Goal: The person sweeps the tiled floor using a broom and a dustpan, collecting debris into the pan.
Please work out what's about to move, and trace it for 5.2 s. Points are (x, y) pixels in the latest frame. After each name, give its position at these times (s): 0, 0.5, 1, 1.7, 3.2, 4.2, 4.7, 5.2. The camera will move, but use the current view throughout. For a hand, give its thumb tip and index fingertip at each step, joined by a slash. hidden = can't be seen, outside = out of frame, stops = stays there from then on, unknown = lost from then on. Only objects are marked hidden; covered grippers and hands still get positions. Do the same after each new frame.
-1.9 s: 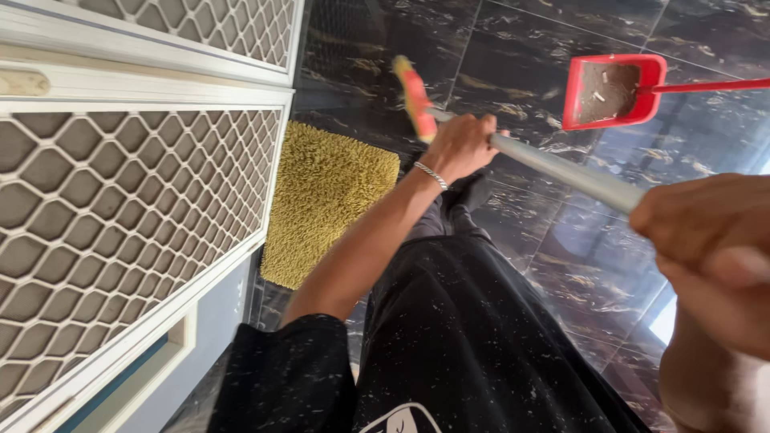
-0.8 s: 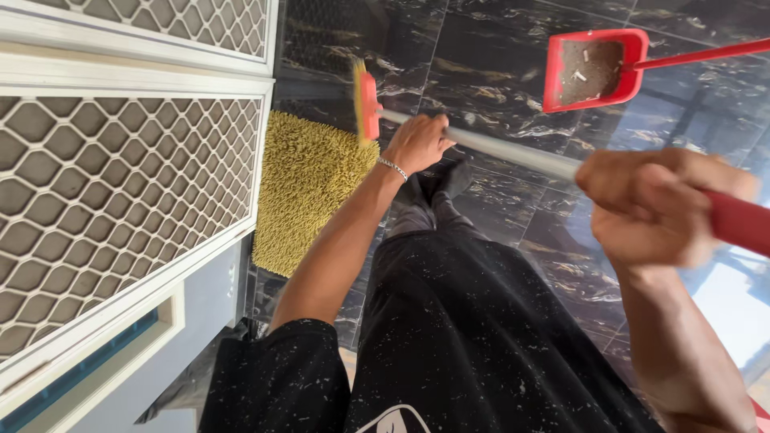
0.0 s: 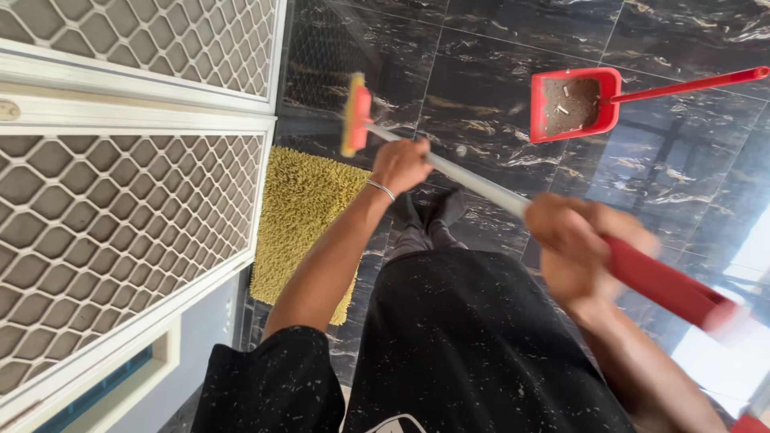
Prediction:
broom with grey pole, red grip and yellow bristles: (487, 189) (536, 217) (535, 185) (531, 170) (501, 146) (476, 189) (503, 132) (512, 191)
left hand: (430, 162)/(425, 153) (500, 187)/(489, 182) (480, 177)/(463, 174) (494, 159)/(476, 152) (450, 144)/(440, 131) (459, 202)/(443, 200) (481, 133)/(465, 130) (450, 173)/(446, 167)
right hand: (565, 219)/(561, 242) (612, 253)/(595, 267) (678, 226)/(701, 252) (612, 255)/(671, 253) (568, 134)/(558, 160) (488, 174)/(513, 179) (522, 170)/(540, 168) (617, 192)/(606, 219)

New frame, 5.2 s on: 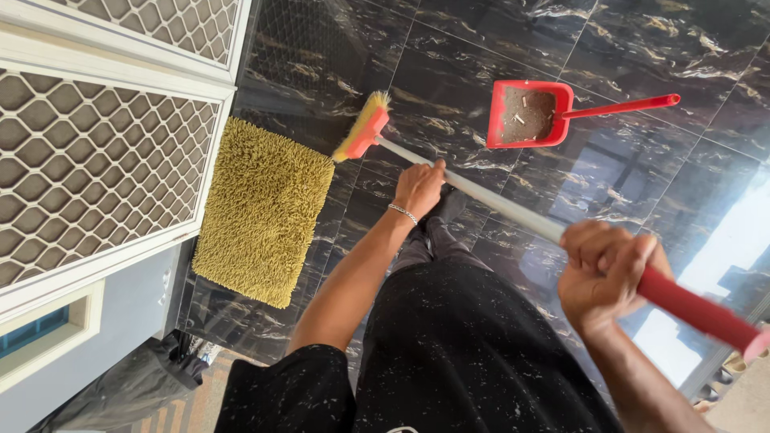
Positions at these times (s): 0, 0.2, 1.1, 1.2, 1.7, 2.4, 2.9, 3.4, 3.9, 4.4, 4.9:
broom with grey pole, red grip and yellow bristles: (511, 210) (523, 224) (424, 198) (433, 217) (425, 210) (463, 237) (463, 175) (519, 187) (436, 122) (527, 205) (354, 150)
left hand: (443, 177)/(439, 170) (470, 180)/(472, 167) (414, 157)/(400, 154) (426, 178)/(412, 175) (417, 154)/(421, 141) (425, 188)/(417, 174) (420, 152)/(416, 142) (474, 154)/(467, 139) (396, 121)/(386, 108) (487, 167)/(474, 158) (351, 119)/(339, 102)
right hand: (638, 240)/(618, 262) (631, 275)/(610, 302) (460, 248)/(459, 262) (465, 281)/(459, 290) (438, 301)/(440, 324) (577, 364)/(556, 371) (524, 184)/(517, 228) (635, 267)/(620, 302) (527, 99)/(520, 147) (635, 295)/(629, 303) (368, 202)/(377, 227)

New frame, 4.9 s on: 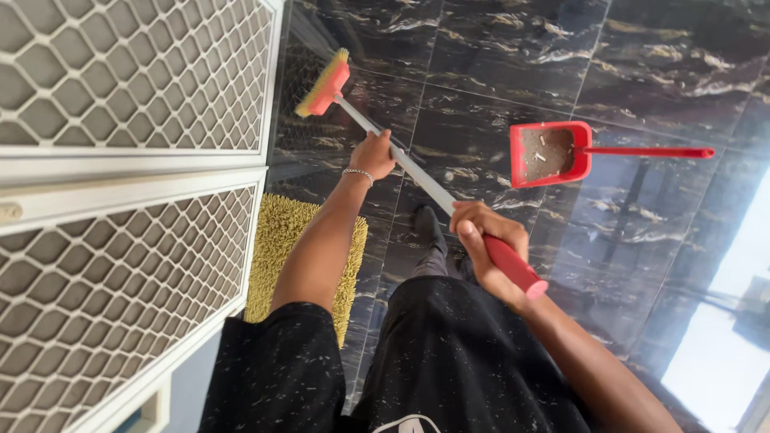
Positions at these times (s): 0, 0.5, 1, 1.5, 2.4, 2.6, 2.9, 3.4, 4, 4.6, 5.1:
broom with grey pole, red grip and yellow bristles: (421, 178) (548, 248) (480, 197) (532, 256) (600, 256) (630, 254) (581, 193) (553, 304) (549, 206) (596, 226) (486, 207)
left hand: (404, 151)/(391, 137) (504, 210)/(500, 198) (459, 154)/(464, 148) (480, 205)/(483, 196) (551, 216)/(555, 203) (547, 194)/(557, 187) (525, 139)/(535, 135) (508, 235)/(516, 230) (480, 191)/(475, 176) (534, 202)/(532, 184) (449, 236)/(441, 227)
right hand: (463, 222)/(471, 245) (603, 323)/(614, 347) (493, 277)/(505, 281) (625, 398)/(622, 398) (717, 346)/(668, 358) outside/(762, 398) (689, 288)/(646, 294) (648, 394)/(608, 400) (759, 263)/(686, 275) outside/(740, 291) (555, 160)/(583, 183)

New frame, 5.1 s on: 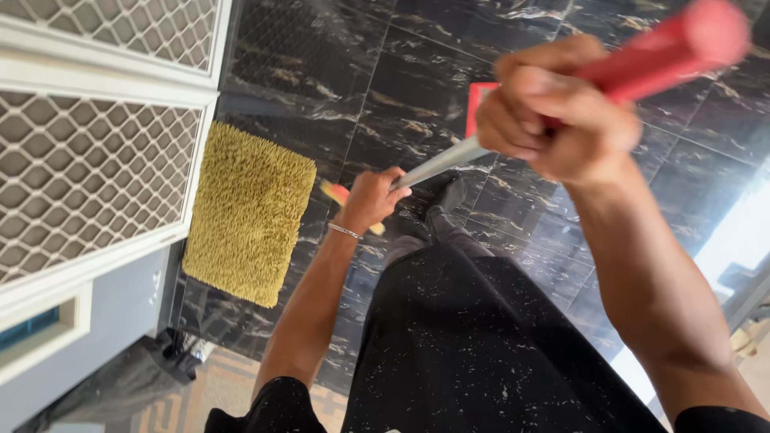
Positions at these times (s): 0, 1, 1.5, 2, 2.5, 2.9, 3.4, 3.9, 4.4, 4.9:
broom with grey pole, red grip and yellow bristles: (451, 158) (494, 144) (448, 128) (434, 120) (453, 172) (448, 123) (442, 125) (457, 117) (488, 150) (463, 165)
left hand: (412, 188)/(405, 179) (440, 160)/(431, 147) (439, 134)/(433, 127) (414, 166)/(405, 161) (434, 186)/(426, 177) (414, 142)/(413, 132) (433, 118)/(431, 109) (438, 115)/(433, 113) (469, 120)/(460, 110) (454, 120)/(443, 117)
right hand: (531, 97)/(558, 132) (605, 71)/(614, 123) (414, 58)/(453, 121) (444, 18)/(475, 79) (449, 139)/(477, 176) (473, 86)/(495, 137) (382, 139)/(426, 175) (403, 121)/(449, 163) (348, 150)/(381, 180) (347, 148)/(375, 188)

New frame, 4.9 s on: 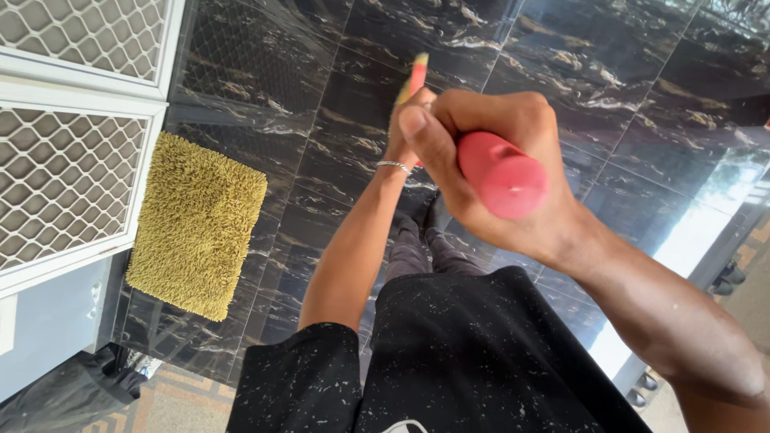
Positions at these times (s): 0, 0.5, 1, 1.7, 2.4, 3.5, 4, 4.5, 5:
broom with grey pole, red grip and yellow bristles: (475, 150) (484, 106) (471, 122) (499, 132) (467, 59) (486, 148) (536, 143) (358, 97) (427, 40)
left hand: (448, 110)/(438, 105) (447, 106)/(439, 102) (452, 111)/(446, 110) (437, 109)/(433, 100) (410, 93)/(405, 91) (445, 112)/(433, 108) (460, 107)/(453, 103) (318, 67)/(312, 64) (358, 38)/(349, 33)
right hand: (410, 109)/(427, 159) (519, 59)/(524, 124) (515, 112)/(515, 163) (441, 96)/(449, 142) (482, 119)/(492, 47) (548, 186)/(530, 197) (609, 233)/(588, 254) (375, 130)/(408, 175) (524, 3)/(527, 21)

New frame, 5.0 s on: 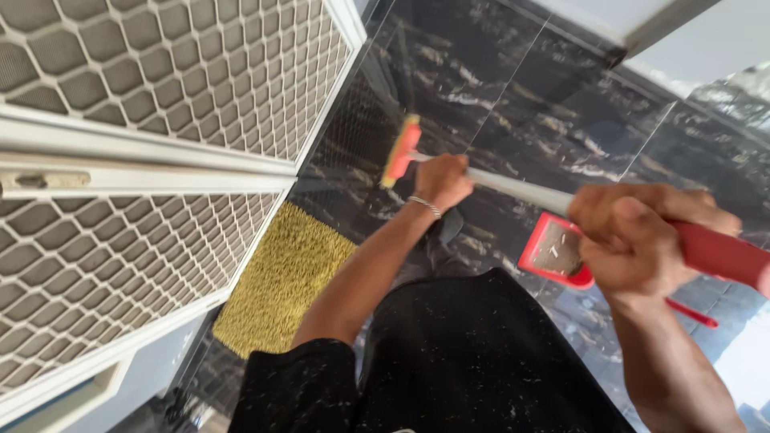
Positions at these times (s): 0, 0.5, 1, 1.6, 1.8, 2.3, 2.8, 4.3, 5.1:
broom with grey pole, red grip and yellow bristles: (535, 195) (479, 158) (501, 156) (471, 111) (491, 142) (518, 162) (528, 184) (488, 145) (537, 144)
left hand: (468, 177)/(461, 172) (445, 155)/(433, 154) (492, 175)/(476, 174) (427, 102)/(417, 99) (448, 137)/(439, 133) (475, 133)/(455, 128) (477, 166)/(470, 161) (441, 124)/(437, 118) (461, 126)/(452, 119)
right hand: (631, 205)/(633, 215) (524, 130)/(529, 168) (532, 94)/(512, 113) (526, 107)/(521, 132) (544, 138)/(532, 146) (553, 197)/(570, 194) (610, 193)/(599, 197) (556, 169)/(556, 179) (683, 181)/(670, 194)

